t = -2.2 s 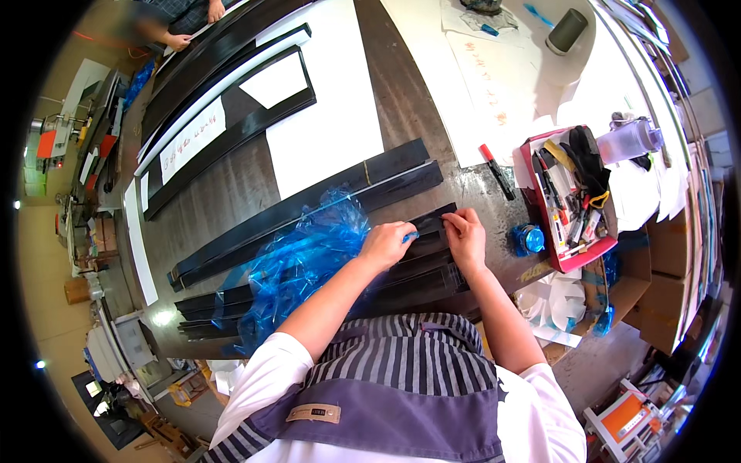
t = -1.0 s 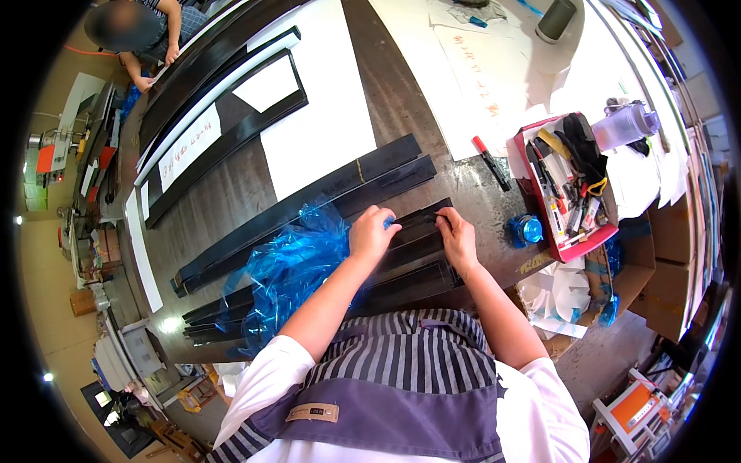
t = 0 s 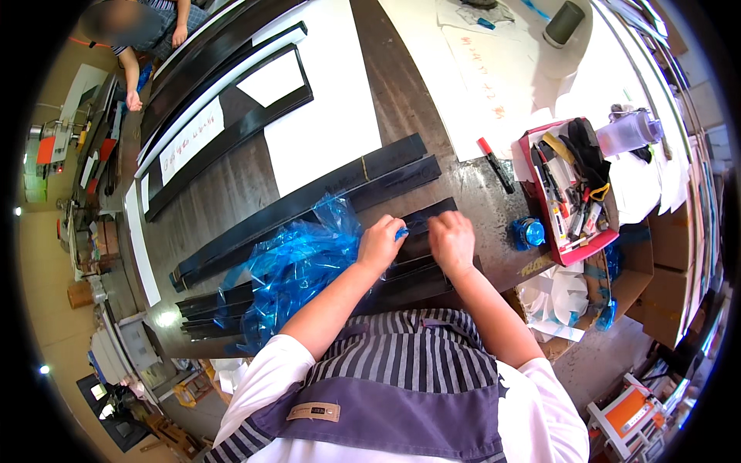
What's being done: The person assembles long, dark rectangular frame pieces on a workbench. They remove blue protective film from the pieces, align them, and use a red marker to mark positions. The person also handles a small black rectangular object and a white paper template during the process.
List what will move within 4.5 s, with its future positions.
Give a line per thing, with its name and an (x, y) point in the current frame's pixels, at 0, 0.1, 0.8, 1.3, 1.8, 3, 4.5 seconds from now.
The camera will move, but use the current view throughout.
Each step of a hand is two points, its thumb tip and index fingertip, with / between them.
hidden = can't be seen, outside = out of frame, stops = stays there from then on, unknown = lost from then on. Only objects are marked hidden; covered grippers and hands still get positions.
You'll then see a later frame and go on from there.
large crumpled blue film bunch: (296, 266) (297, 266) (292, 265) (300, 265) (298, 264) (297, 265) (195, 325)
bunch of long black strips: (382, 280) (382, 280) (382, 280) (382, 280) (382, 280) (382, 280) (322, 287)
stack of long glossy black strips: (342, 251) (341, 251) (338, 247) (343, 249) (340, 251) (343, 251) (307, 234)
left hand: (404, 235)/(403, 227) (402, 235)/(403, 226) (391, 224)/(386, 220) (411, 233)/(410, 223) (402, 220)/(398, 215) (410, 234)/(406, 224) (126, 340)/(130, 330)
right hand: (429, 232)/(431, 233) (424, 242)/(425, 241) (452, 216)/(453, 212) (427, 240)/(429, 240) (442, 221)/(443, 216) (437, 222)/(437, 220) (421, 251)/(411, 240)

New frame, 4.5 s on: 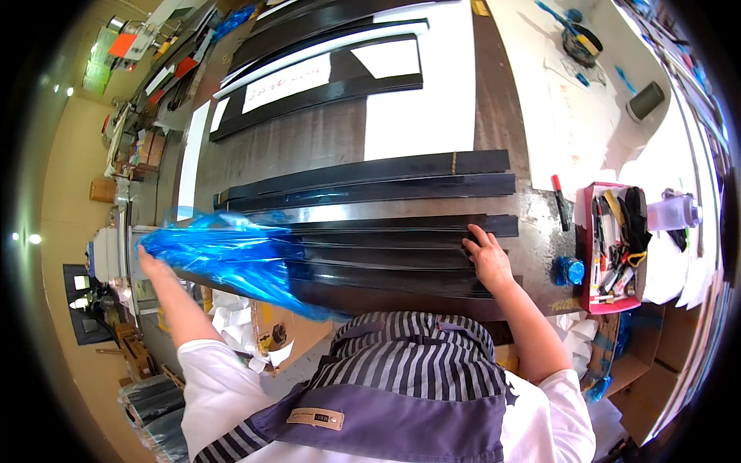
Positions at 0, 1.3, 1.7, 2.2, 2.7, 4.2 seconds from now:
large crumpled blue film bunch: (220, 252) (167, 359) (160, 378) (256, 286) (347, 282) (496, 309)
bunch of long black strips: (365, 262) (330, 250) (332, 244) (362, 241) stops
left hand: (143, 238)/(151, 231) (157, 363)/(162, 366) (141, 373)/(141, 377) (219, 290)/(227, 274) (319, 302)/(329, 280) (511, 364)/(520, 359)
right hand: (473, 257)/(467, 244) (413, 251)/(396, 229) (419, 246)/(403, 223) (255, 320)/(250, 265) (340, 296)/(349, 278) (509, 358)/(530, 335)

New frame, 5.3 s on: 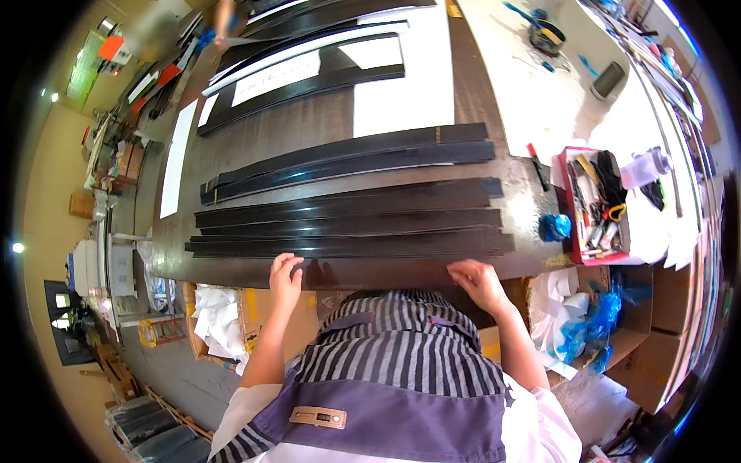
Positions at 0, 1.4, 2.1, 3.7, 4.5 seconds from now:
bunch of long black strips: (347, 237) (344, 248) (337, 263) (361, 260) (414, 231)
stack of long glossy black strips: (347, 201) (347, 201) (347, 201) (347, 201) (364, 216)
left hand: (297, 271)/(299, 260) (270, 237)/(269, 227) (261, 258)/(254, 240) (292, 268)/(293, 235) (450, 213)/(454, 201)
right hand: (455, 275)/(453, 267) (427, 223)/(425, 217) (438, 254)/(436, 235) (448, 252)/(448, 220) (492, 210)/(492, 201)

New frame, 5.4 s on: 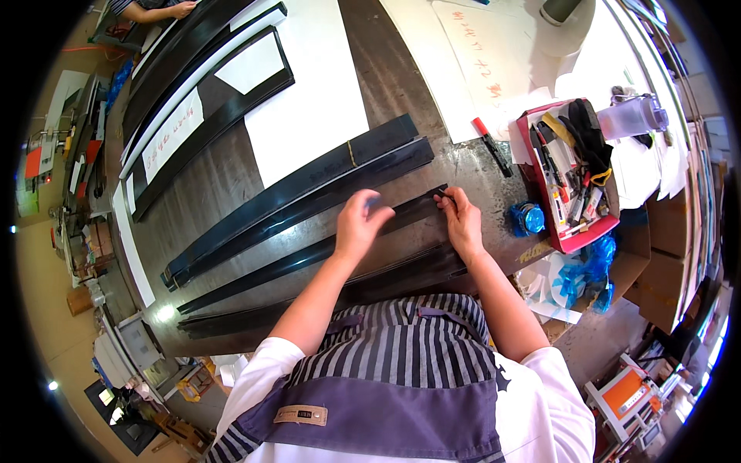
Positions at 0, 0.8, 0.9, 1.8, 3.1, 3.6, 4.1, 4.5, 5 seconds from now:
small crumpled blue film bunch: hidden (402, 216) (405, 212) (376, 219) (380, 212) (374, 210) (387, 231) (383, 221) (393, 221)
left hand: (388, 209)/(375, 197) (397, 223)/(394, 215) (396, 222)/(395, 214) (374, 216)/(384, 210) (377, 205)/(379, 205) (378, 209)/(376, 208) (385, 227)/(392, 223) (384, 219)/(385, 208) (374, 222)/(398, 200)
right hand: (444, 199)/(442, 194) (428, 227)/(429, 227) (429, 224)/(431, 226) (435, 196)/(436, 192) (437, 195)/(437, 191) (435, 191)/(434, 188) (423, 198)/(424, 194) (405, 229)/(408, 231) (413, 225)/(411, 223)

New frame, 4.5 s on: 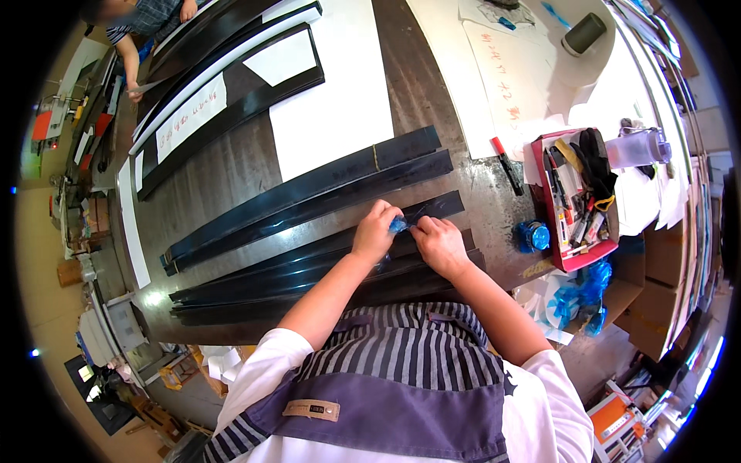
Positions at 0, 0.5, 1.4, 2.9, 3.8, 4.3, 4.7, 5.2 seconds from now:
small crumpled blue film bunch: (397, 226) (407, 227) (410, 230) (402, 225) (384, 217) (397, 227) (404, 220) (380, 212)
left hand: (397, 224)/(399, 214) (388, 226)/(414, 206) (412, 227)/(414, 224) (403, 224)/(407, 213) (386, 210)/(389, 207) (401, 221)/(405, 217) (392, 225)/(404, 207) (386, 207)/(381, 202)
right hand: (418, 235)/(420, 237) (425, 232)/(424, 231) (441, 206)/(440, 201) (436, 217)/(436, 215) (445, 202)/(446, 199) (433, 205)/(433, 203) (421, 231)/(421, 232) (442, 206)/(441, 200)

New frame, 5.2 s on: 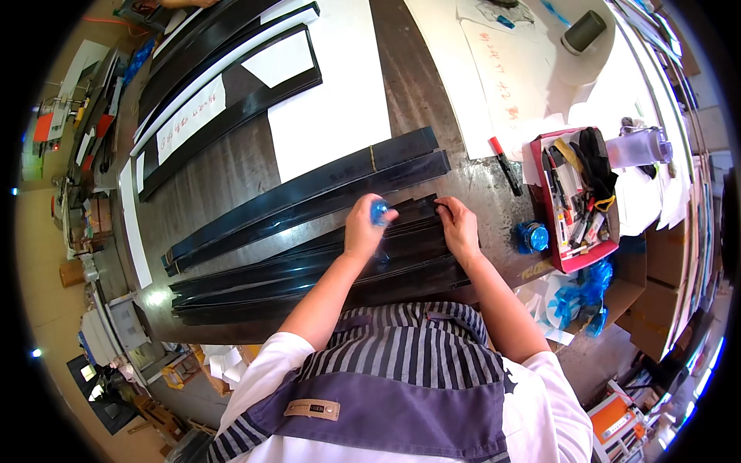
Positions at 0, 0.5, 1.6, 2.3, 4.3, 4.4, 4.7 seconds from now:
small crumpled blue film bunch: (379, 213) (405, 227) (379, 226) (217, 321) (217, 279) stops
stack of long glossy black strips: (317, 264) (320, 266) (319, 266) (294, 265) (280, 257) (279, 258) (280, 263)
left hand: (385, 208)/(379, 203) (411, 226)/(410, 218) (370, 219)/(371, 209) (202, 326)/(220, 321) (236, 272)/(230, 263) (236, 272)/(230, 263) (232, 276)/(227, 270)
right hand: (441, 207)/(440, 201) (440, 203)/(439, 197) (427, 248)/(411, 224) (376, 256)/(359, 233) (357, 247)/(350, 237) stops

